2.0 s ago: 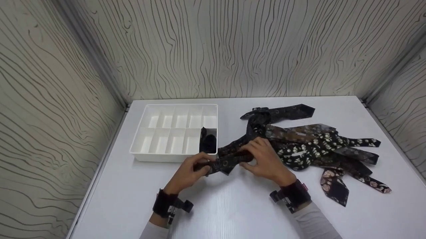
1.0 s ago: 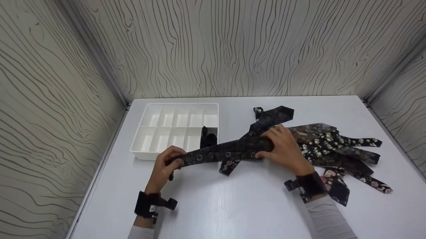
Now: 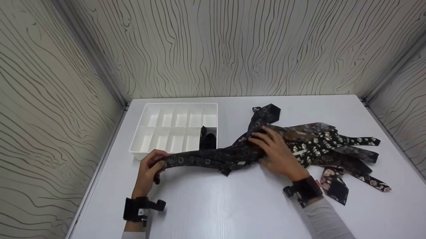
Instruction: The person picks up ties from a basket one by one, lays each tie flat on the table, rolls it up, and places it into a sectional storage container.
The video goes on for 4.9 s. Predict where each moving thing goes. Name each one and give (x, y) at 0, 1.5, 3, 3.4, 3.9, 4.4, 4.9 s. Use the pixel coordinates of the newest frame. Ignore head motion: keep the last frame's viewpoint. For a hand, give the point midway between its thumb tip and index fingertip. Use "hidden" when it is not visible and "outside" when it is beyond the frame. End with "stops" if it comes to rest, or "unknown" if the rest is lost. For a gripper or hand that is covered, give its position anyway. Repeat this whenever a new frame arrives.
dark green patterned tie: (230, 156) (221, 153) (235, 169) (236, 170) (235, 170) (242, 176) (245, 174)
left hand: (171, 164) (162, 165) (166, 170) stops
right hand: (261, 155) (264, 147) (308, 160) (301, 179) (300, 184) (315, 186) (319, 179)

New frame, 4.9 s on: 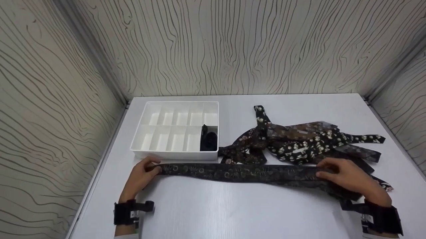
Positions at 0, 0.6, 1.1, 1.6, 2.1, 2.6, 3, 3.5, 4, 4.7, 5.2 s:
dark green patterned tie: (246, 173) (246, 175) (256, 174) (259, 174) (259, 174) (260, 174) (265, 175) stops
left hand: (166, 171) (150, 177) (146, 182) (153, 178) (156, 178) (166, 175) (169, 175) (170, 176) (177, 173) (189, 175) (190, 174)
right hand: (320, 178) (304, 172) (240, 184) (230, 184) (230, 184) (230, 184) (235, 180) (234, 176) (222, 184) (207, 182) (190, 179)

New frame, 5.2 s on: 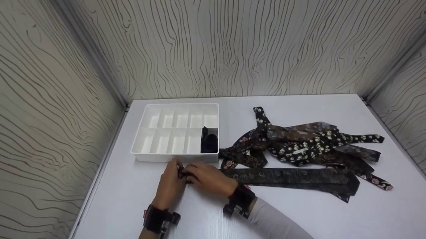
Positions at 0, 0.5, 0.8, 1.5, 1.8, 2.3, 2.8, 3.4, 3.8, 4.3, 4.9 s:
left hand: (191, 176) (190, 183) (191, 183) (193, 185) (195, 186) (198, 188) (201, 188) (203, 189) (205, 189) stops
right hand: (190, 181) (193, 184) (192, 184) (196, 185) (198, 186) (201, 187) (203, 186) (205, 187) (206, 188) (207, 188) (210, 187)

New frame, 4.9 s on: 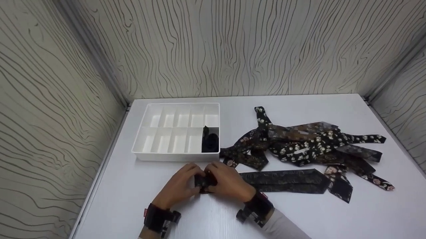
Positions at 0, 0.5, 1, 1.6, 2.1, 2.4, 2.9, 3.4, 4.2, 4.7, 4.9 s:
dark green patterned tie: (262, 181) (260, 181) (258, 181) (258, 182) (257, 183) (209, 184) (210, 183) (212, 183) stops
left hand: (208, 188) (211, 188) (213, 189) (214, 190) (214, 189) (214, 190) (213, 189) (215, 189) (216, 189) stops
right hand: (211, 186) (213, 186) (213, 187) (215, 189) (216, 188) (215, 189) (217, 189) (219, 189) stops

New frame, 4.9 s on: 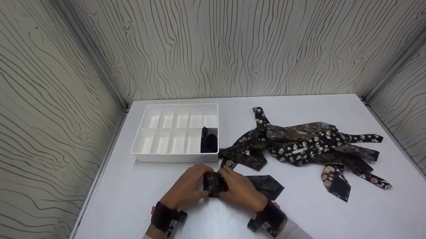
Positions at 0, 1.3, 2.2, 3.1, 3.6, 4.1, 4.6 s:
dark green patterned tie: (214, 183) (215, 184) (218, 183) (215, 177) (214, 173) (211, 170) (211, 170)
left hand: (218, 189) (220, 189) (222, 181) (223, 175) (221, 176) (219, 171) (222, 175)
right hand: (221, 189) (224, 189) (230, 187) (228, 180) (231, 172) (224, 178) (226, 182)

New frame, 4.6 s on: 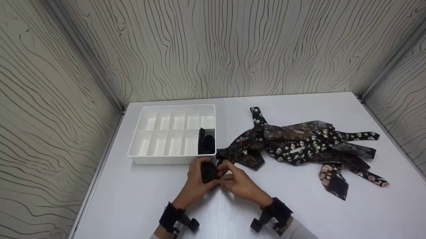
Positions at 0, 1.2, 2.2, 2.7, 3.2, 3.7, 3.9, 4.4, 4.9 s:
dark green patterned tie: (209, 171) (199, 156) (192, 138) (189, 137) (190, 139) (191, 140) stops
dark brown patterned tie: (247, 158) (247, 158) (247, 158) (247, 158) (247, 158) (247, 158) (247, 158) (234, 162) (236, 173)
left hand: (220, 176) (203, 160) (197, 144) (196, 143) (196, 146) (197, 149) (197, 149) (225, 173) (219, 178)
right hand: (224, 183) (220, 154) (219, 155) (218, 156) (218, 156) (220, 156) (230, 156) (242, 174) (252, 164)

